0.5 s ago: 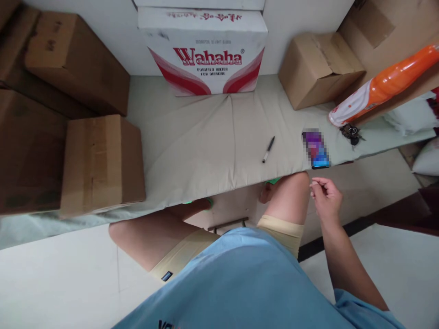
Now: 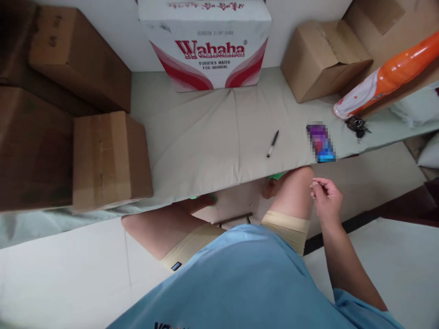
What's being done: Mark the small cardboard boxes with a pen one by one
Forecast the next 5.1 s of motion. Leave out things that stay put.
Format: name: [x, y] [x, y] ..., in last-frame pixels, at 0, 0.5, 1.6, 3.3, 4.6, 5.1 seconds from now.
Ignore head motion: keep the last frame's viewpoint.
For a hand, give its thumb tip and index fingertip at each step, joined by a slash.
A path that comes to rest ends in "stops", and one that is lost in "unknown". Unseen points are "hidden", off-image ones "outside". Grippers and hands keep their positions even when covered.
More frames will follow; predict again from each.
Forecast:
flat wide cardboard box: hidden [194, 163] [210, 206] [228, 202] [234, 222] [212, 177]
right hand: [313, 183]/[312, 180] [292, 175]/[284, 172] [271, 228]/[264, 196] unknown

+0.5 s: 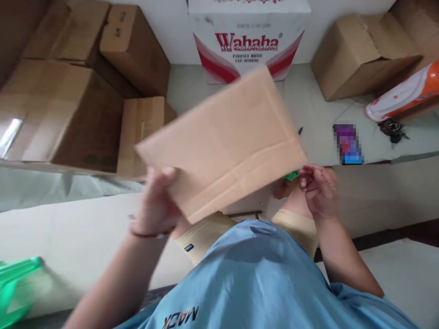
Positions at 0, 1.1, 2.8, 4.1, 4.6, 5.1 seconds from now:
flat wide cardboard box: [223, 144] [234, 186] [250, 185] [260, 200] [235, 162] [235, 159]
pen with black grip: [300, 131] [300, 131] [300, 131] [300, 131] [300, 131] [293, 139]
left hand: [177, 162]/[181, 152] [197, 192]/[210, 182] [211, 228]/[197, 181] [242, 249]/[248, 238] [218, 192]/[192, 172] [256, 189]/[268, 177]
right hand: [315, 170]/[305, 168] [291, 216]/[288, 183] unknown

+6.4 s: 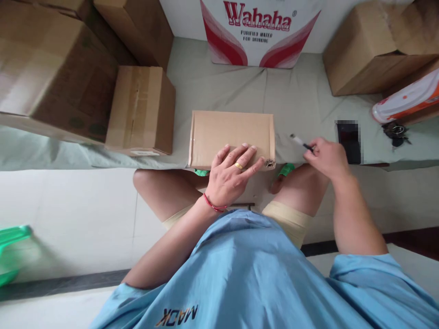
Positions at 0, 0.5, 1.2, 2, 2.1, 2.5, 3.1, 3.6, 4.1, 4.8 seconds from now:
pen with black grip: [302, 143] [319, 171] [304, 158] [297, 157] [299, 156] [297, 155] [303, 160] [302, 163] [297, 167] [292, 169]
right hand: [308, 152]/[308, 149] [290, 165]/[289, 163] [274, 156]/[277, 160] [273, 152]/[277, 159] [274, 152]/[279, 160] [275, 151]/[279, 159] [284, 153]/[283, 159] [284, 155]/[283, 162] [282, 156]/[280, 161] [278, 157]/[276, 161]

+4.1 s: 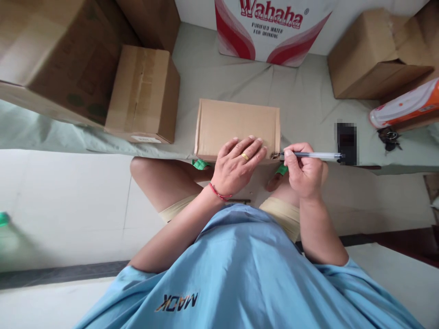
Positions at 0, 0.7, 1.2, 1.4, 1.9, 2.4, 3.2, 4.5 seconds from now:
pen with black grip: [310, 155] [307, 157] [305, 157] [307, 158] [305, 160] [308, 159] [306, 149] [300, 137]
left hand: [256, 159]/[268, 150] [255, 159]/[268, 149] [255, 160]/[268, 149] [255, 160]/[269, 150] [255, 160]/[269, 150] [255, 160]/[269, 150] [252, 165]/[262, 152] [239, 161]/[246, 129]
right hand: [288, 150]/[284, 155] [284, 151]/[280, 156] [283, 152]/[280, 156] [284, 153]/[280, 157] [281, 155]/[277, 159] [284, 154]/[279, 159] [305, 148]/[301, 141] unknown

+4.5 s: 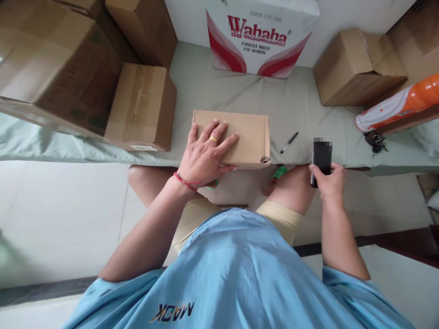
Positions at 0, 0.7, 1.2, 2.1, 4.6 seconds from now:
black smartphone: hidden [260, 175] [314, 152] [330, 145] [329, 145]
left hand: [232, 166]/[237, 136] [232, 164]/[237, 135] [233, 166]/[238, 135] [226, 165]/[242, 124] [183, 163]/[175, 161]

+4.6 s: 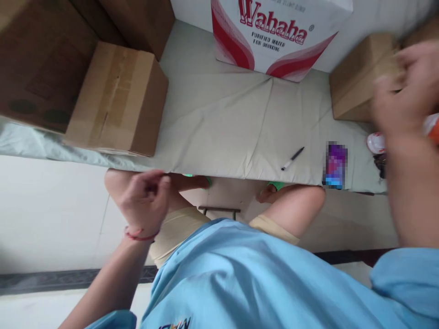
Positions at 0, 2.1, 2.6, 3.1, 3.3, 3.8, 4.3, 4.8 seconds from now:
narrow taped cardboard box: [118, 99] [118, 99] [118, 99] [193, 123] [258, 188] [247, 200] [248, 203] [231, 193]

